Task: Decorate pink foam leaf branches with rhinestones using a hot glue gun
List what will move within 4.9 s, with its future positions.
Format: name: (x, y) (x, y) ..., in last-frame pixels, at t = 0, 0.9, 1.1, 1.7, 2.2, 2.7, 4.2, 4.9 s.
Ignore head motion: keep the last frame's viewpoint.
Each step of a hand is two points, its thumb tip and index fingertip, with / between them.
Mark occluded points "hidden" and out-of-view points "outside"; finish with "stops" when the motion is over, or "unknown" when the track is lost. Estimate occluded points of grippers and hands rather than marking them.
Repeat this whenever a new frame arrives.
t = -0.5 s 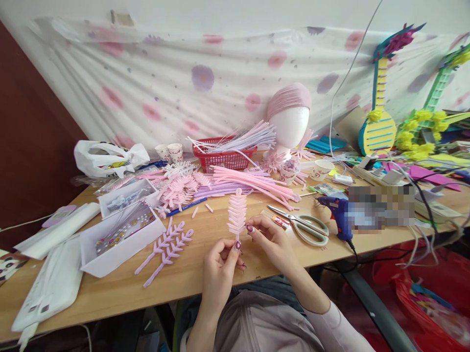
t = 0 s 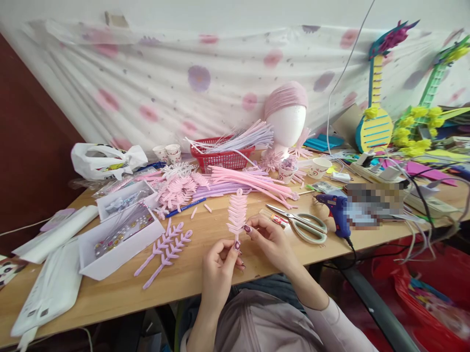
pink leaf branch: (237, 213) (239, 213) (241, 214) (239, 213) (237, 212) (241, 214) (255, 231) (262, 229)
left hand: (240, 243)/(240, 249) (240, 243)/(240, 248) (240, 243)/(240, 247) (240, 242)/(241, 249) (240, 243)/(240, 249) (243, 244)/(243, 250) (232, 239)/(229, 255) (247, 246)/(245, 247)
right hand: (246, 226)/(246, 231) (248, 224)/(247, 227) (248, 224)/(248, 227) (248, 228)/(245, 231) (255, 223)/(249, 228) (256, 221)/(248, 226) (277, 217)/(276, 227) (280, 212)/(279, 224)

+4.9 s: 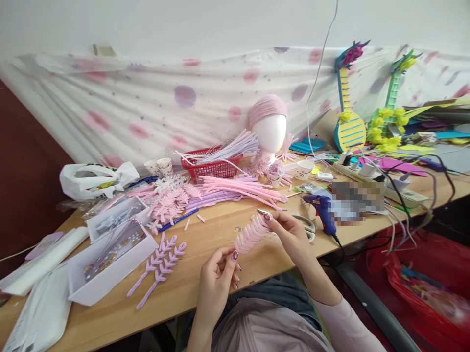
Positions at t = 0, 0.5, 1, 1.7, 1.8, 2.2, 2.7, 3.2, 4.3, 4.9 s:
pink leaf branch: (252, 234) (246, 236) (248, 235) (240, 228) (247, 235) (246, 239) (256, 243) (264, 247) (261, 249) (249, 246)
left hand: (238, 252)/(238, 253) (236, 248)/(230, 265) (233, 247)/(230, 265) (229, 246)/(226, 261) (232, 247)/(230, 262) (230, 251)/(228, 265) (238, 257)/(235, 269) (241, 265)/(237, 277) (246, 273)/(259, 274) (234, 267)/(247, 265)
right hand: (266, 216)/(268, 227) (263, 222)/(261, 230) (264, 224)/(265, 232) (272, 214)/(262, 219) (264, 216)/(262, 225) (270, 221)/(264, 233) (279, 224)/(283, 242) (285, 223)/(289, 243) (277, 220)/(282, 237) (263, 218)/(268, 236)

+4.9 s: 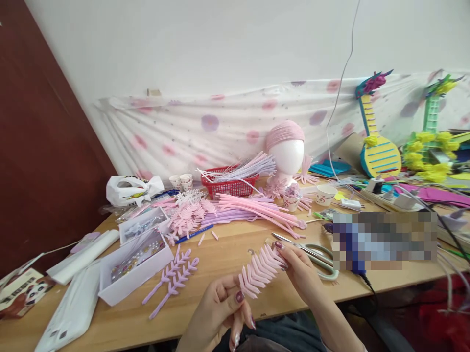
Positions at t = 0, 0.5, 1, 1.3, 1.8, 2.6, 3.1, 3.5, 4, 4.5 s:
pink leaf branch: (261, 271) (258, 268) (204, 222) (198, 200) (201, 210) (201, 210) (201, 210) (201, 210) (203, 207) (231, 219)
left hand: (245, 291)/(257, 292) (255, 289)/(247, 297) (212, 241)/(204, 246) (208, 215)/(206, 214) (182, 240)/(187, 238) (162, 296)/(166, 288) (174, 264)/(179, 264) (185, 244)/(189, 243) (212, 219)/(208, 220) (224, 239)/(226, 244)
right hand: (276, 243)/(282, 263) (272, 241)/(279, 259) (282, 249)/(287, 271) (277, 253)/(283, 275) (275, 258)/(284, 277) (271, 260)/(281, 276) (272, 261)/(283, 280) (274, 254)/(283, 277) (257, 230)/(266, 251) (254, 205)/(251, 212)

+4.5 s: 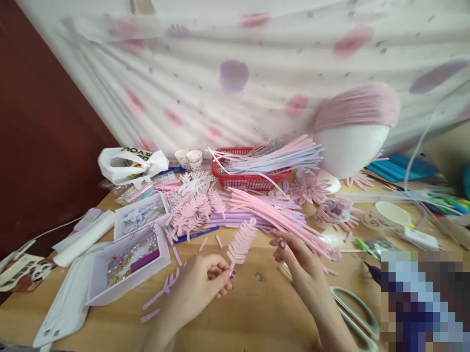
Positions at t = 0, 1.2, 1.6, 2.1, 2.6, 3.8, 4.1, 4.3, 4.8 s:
pink leaf branch: (242, 242) (257, 275) (254, 269) (250, 266) (224, 233) (214, 219) stops
purple leaf branch: (168, 285) (168, 285) (168, 285) (168, 285) (168, 285) (168, 285) (168, 285) (168, 285) (210, 278)
purple leaf branch: (180, 298) (180, 298) (180, 298) (180, 298) (180, 298) (180, 298) (180, 298) (180, 298) (215, 278)
left hand: (228, 273)/(229, 279) (253, 299)/(249, 314) (247, 289)/(245, 288) (239, 281)/(230, 287) (215, 254)/(212, 261) (166, 306)/(170, 281) unknown
right hand: (280, 243)/(272, 239) (266, 242)/(270, 237) (266, 240)/(271, 239) (266, 239)/(269, 242) (268, 239)/(265, 246) (255, 249)/(255, 258) (255, 250)/(254, 258) (256, 251)/(255, 258) (257, 247)/(255, 253)

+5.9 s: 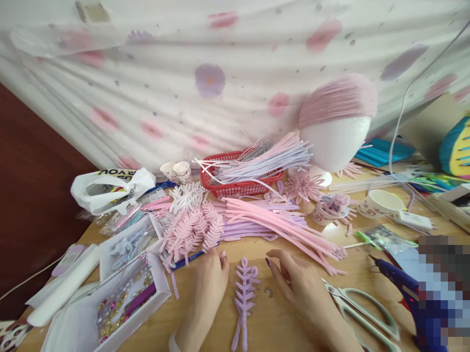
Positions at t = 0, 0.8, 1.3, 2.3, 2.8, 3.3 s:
short pink stem offcut: hidden (236, 245) (187, 281) outside hidden hidden
short pink stem offcut: hidden hidden (186, 288) outside hidden hidden
left hand: (219, 256)/(220, 262) (234, 258)/(229, 249) (183, 293)/(184, 289) outside unknown
right hand: (271, 262)/(268, 260) (293, 302)/(286, 303) (277, 308)/(272, 305) outside/(294, 345) unknown

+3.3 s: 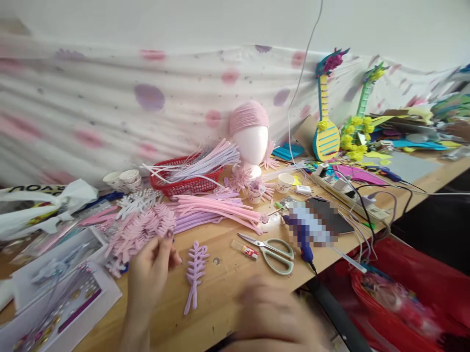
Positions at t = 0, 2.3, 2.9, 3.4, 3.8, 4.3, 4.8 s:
purple leaf branch: (194, 267) (194, 267) (194, 267) (194, 267) (196, 266) (187, 265) (174, 281)
left hand: (171, 232)/(173, 254) (219, 251)/(204, 264) outside unknown
right hand: outside (231, 169)/(235, 194) (250, 130)/(239, 132) (189, 190)/(202, 196) (211, 253)/(229, 272) (214, 271)/(226, 293) (217, 278)/(226, 292)

